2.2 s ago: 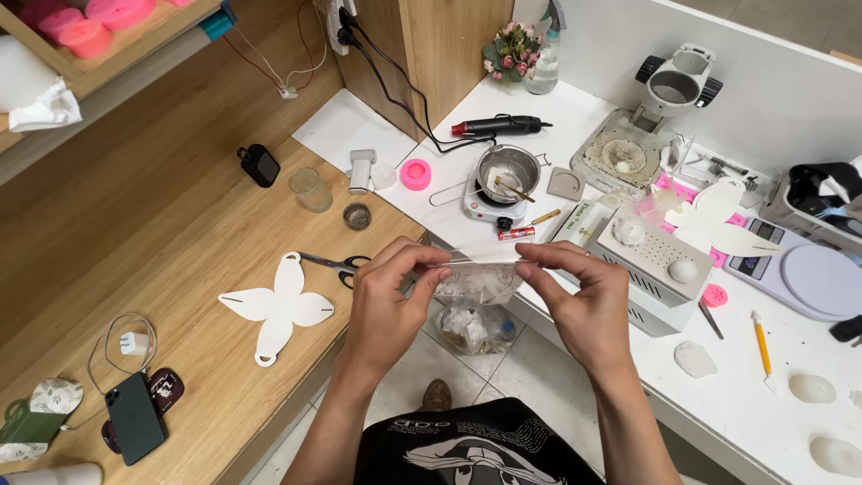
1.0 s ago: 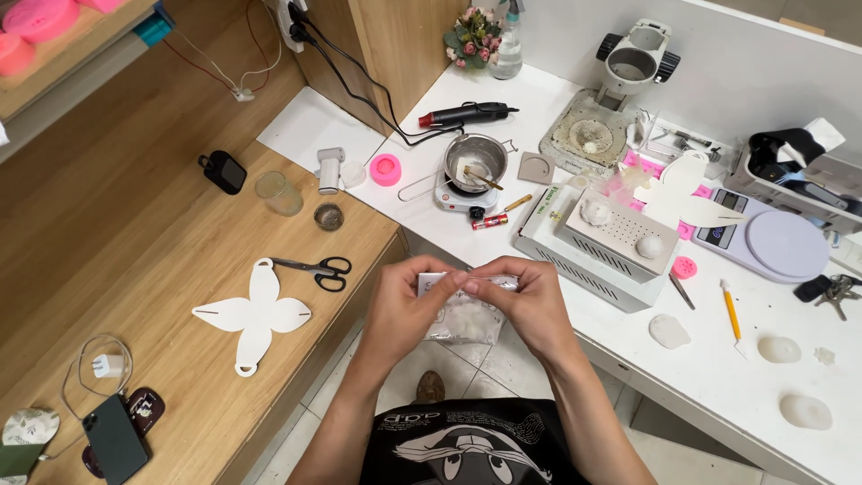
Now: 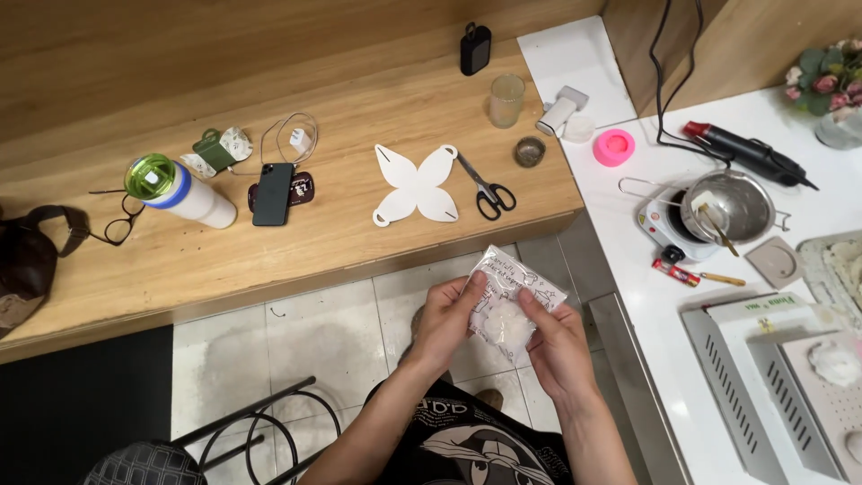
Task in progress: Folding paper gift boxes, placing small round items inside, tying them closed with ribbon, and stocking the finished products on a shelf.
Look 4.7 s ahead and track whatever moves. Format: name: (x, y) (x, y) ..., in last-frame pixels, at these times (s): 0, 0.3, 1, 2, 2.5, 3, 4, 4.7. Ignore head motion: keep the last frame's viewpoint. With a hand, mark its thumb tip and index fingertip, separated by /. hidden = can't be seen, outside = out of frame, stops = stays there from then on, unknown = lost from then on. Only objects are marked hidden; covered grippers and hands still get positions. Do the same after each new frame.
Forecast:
small plastic bag with white round item: (509, 303) (473, 250) (387, 109) (387, 78) (406, 92) (412, 103) (429, 180) (426, 165)
petal-shaped paper gift box with green leaf print: (416, 185) (416, 185) (416, 185) (416, 185) (416, 185) (416, 185) (438, 217) (436, 204)
left hand: (480, 277)/(495, 300) (472, 243)/(482, 265) (438, 197)/(453, 165) (428, 170)/(428, 165) (441, 188)/(443, 183) (442, 195)/(458, 183) (408, 200)/(395, 193) (418, 195)/(410, 194)
right hand: (527, 294)/(511, 292) (513, 267)/(497, 257) (486, 203)/(473, 200) (464, 180)/(463, 171) (480, 160)/(473, 166) (470, 173)/(470, 171) (443, 214)/(447, 214) (440, 205)/(453, 201)

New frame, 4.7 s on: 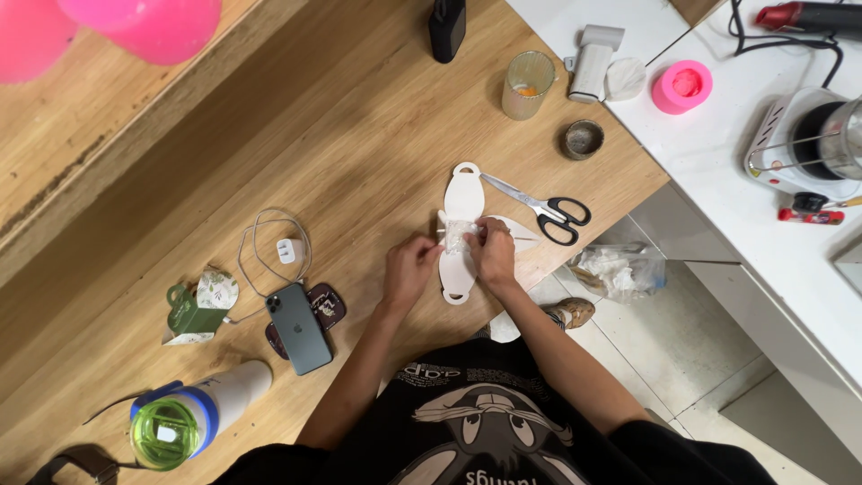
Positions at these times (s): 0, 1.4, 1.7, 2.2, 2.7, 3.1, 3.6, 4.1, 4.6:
small plastic bag with white round item: (459, 237) (469, 236) (464, 235) (455, 232) (455, 232) (455, 232) (455, 232) (449, 243) (440, 236)
petal-shaped paper gift box with green leaf print: (461, 234) (469, 236) (470, 226) (466, 229) (448, 246) (442, 244) (455, 245) (451, 250) (446, 249)
left hand: (445, 249)/(433, 247) (460, 246)/(452, 221) (461, 242)/(450, 218) (449, 232)/(447, 219) (431, 223)/(432, 209) (425, 220)/(427, 206) (404, 221)/(406, 204) (390, 223)/(387, 218) (429, 209)/(431, 201)
right hand: (467, 235)/(479, 223) (487, 248)/(496, 224) (487, 245)/(487, 229) (480, 187)/(490, 170) (463, 226)/(460, 222) (452, 228)/(454, 217) (476, 214)/(479, 208) (475, 217)/(482, 207) (459, 220)/(463, 212)

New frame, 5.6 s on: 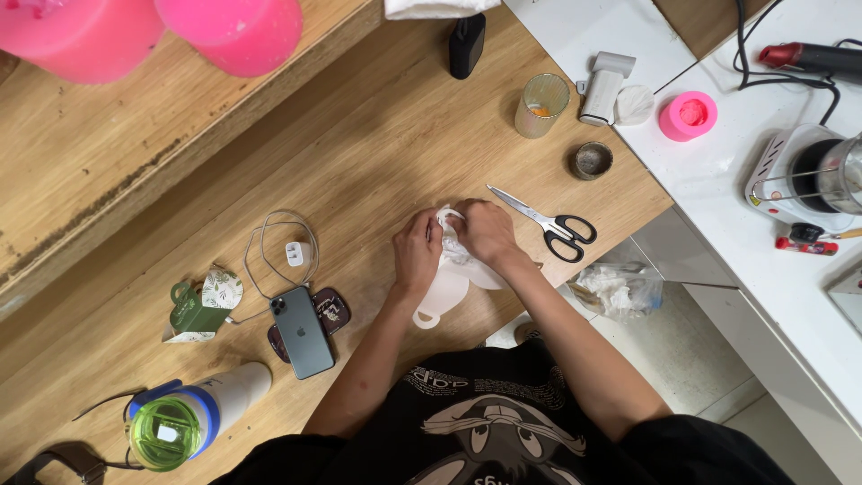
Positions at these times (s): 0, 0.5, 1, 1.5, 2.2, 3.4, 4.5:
small plastic bag with white round item: (455, 248) (487, 234) (539, 239) outside outside hidden hidden
petal-shaped paper gift box with green leaf print: (453, 265) (466, 247) (514, 242) (799, 363) outside outside outside
left hand: (436, 221)/(437, 210) (427, 198)/(428, 197) (450, 192)/(452, 189) (817, 303)/(804, 294) outside outside outside
right hand: (450, 223)/(459, 223) (500, 220)/(508, 212) (532, 222)/(538, 201) (861, 361)/outside outside outside outside

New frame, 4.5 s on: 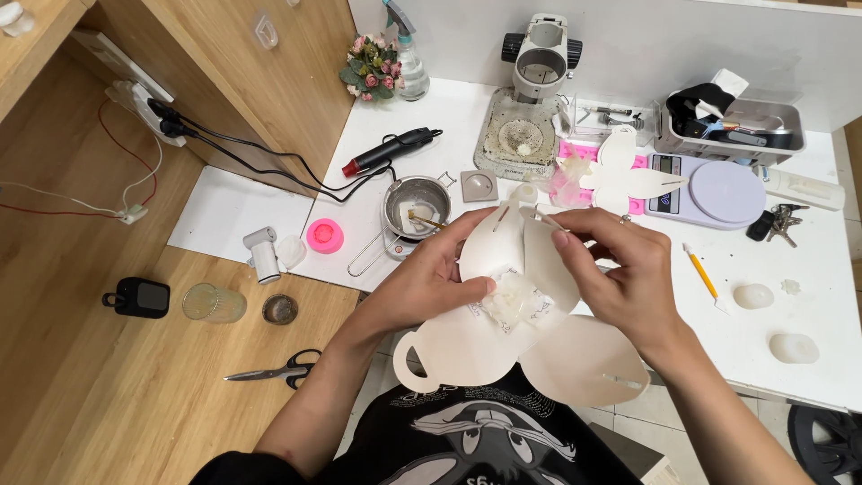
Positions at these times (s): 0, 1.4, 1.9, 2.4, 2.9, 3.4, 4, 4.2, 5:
small plastic bag with white round item: (512, 300) (521, 331) (527, 336) (500, 364) (475, 390) (490, 359) (481, 281) (500, 284) (461, 250)
petal-shaped paper gift box with green leaf print: (512, 313) (508, 346) (515, 352) (502, 395) (490, 394) (496, 385) (498, 302) (513, 303) (490, 262)
left hand: (494, 286)/(507, 211) (499, 319)/(526, 221) (500, 331)/(533, 233) (479, 383)/(488, 290) (482, 322)/(475, 316) (479, 296)/(472, 286) (452, 230)/(440, 223) (474, 233)/(463, 227) (417, 224)/(418, 221)
right hand: (559, 236)/(552, 221) (540, 268)/(545, 274) (536, 268)/(540, 256) (507, 327)/(506, 295) (506, 331)/(505, 326) (524, 320)/(520, 311) (567, 284)/(532, 226) (546, 295)/(545, 224) (618, 302)/(635, 287)

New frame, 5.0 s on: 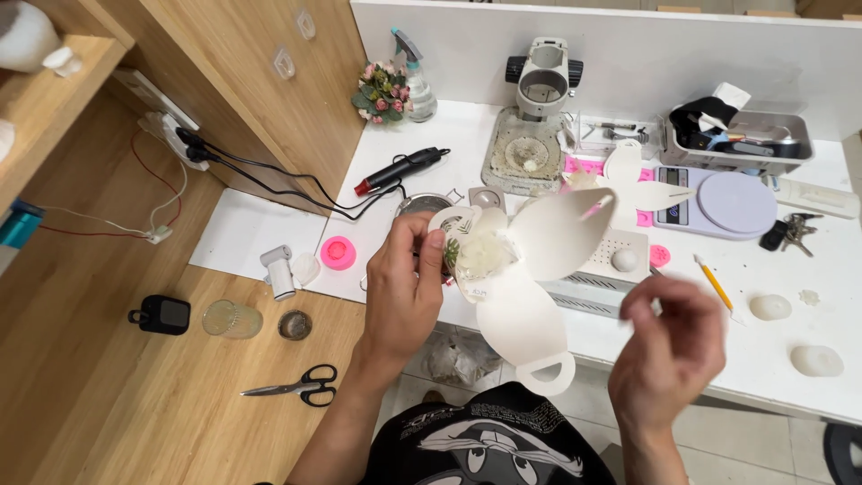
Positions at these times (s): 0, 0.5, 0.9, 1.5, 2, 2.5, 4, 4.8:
petal-shaped paper gift box with green leaf print: (512, 269) (518, 265) (515, 275) (530, 274) (541, 263) (525, 247) (506, 231) (498, 268)
left hand: (442, 231)/(442, 229) (455, 240)/(453, 236) (470, 253)/(464, 255) (498, 259)/(491, 246) (506, 257)/(492, 247) (499, 263)/(493, 250) (479, 253)/(471, 254) (467, 257)/(466, 249)
right hand: (644, 313)/(661, 299) (542, 290)/(525, 288) (526, 265)/(524, 257) (540, 260)/(538, 257) (539, 254)/(538, 254) (526, 260)/(535, 261) (498, 284)/(510, 283) (537, 268)/(525, 228)

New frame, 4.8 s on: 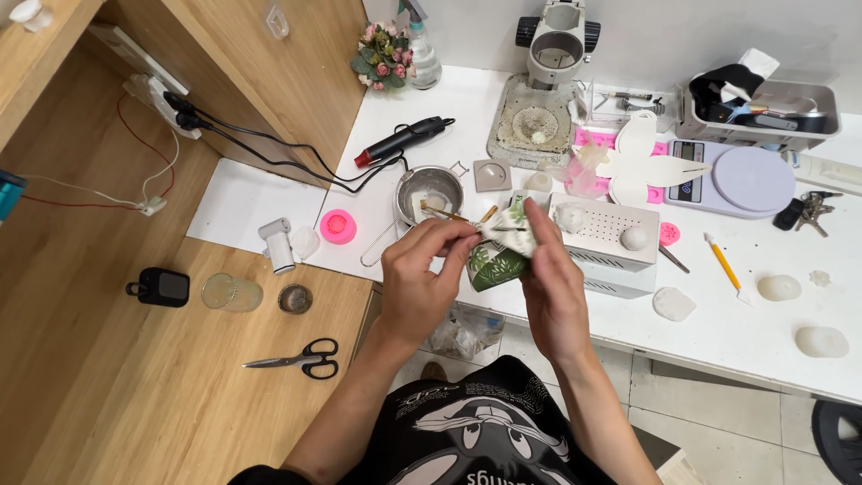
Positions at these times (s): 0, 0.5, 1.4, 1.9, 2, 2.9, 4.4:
petal-shaped paper gift box with green leaf print: (501, 247) (497, 257) (496, 263) (480, 267) (476, 264) (521, 305) (705, 228)
left hand: (470, 235)/(469, 226) (478, 251)/(478, 242) (475, 237)/(475, 242) (465, 243)/(469, 221) (460, 248)/(463, 224) (520, 292)/(529, 265) (455, 275)/(448, 265)
right hand: (541, 247)/(529, 205) (508, 259)/(506, 234) (507, 261)/(510, 258) (487, 262)/(490, 255) (480, 256)/(482, 254) (534, 314)/(552, 266) (718, 232)/(733, 202)

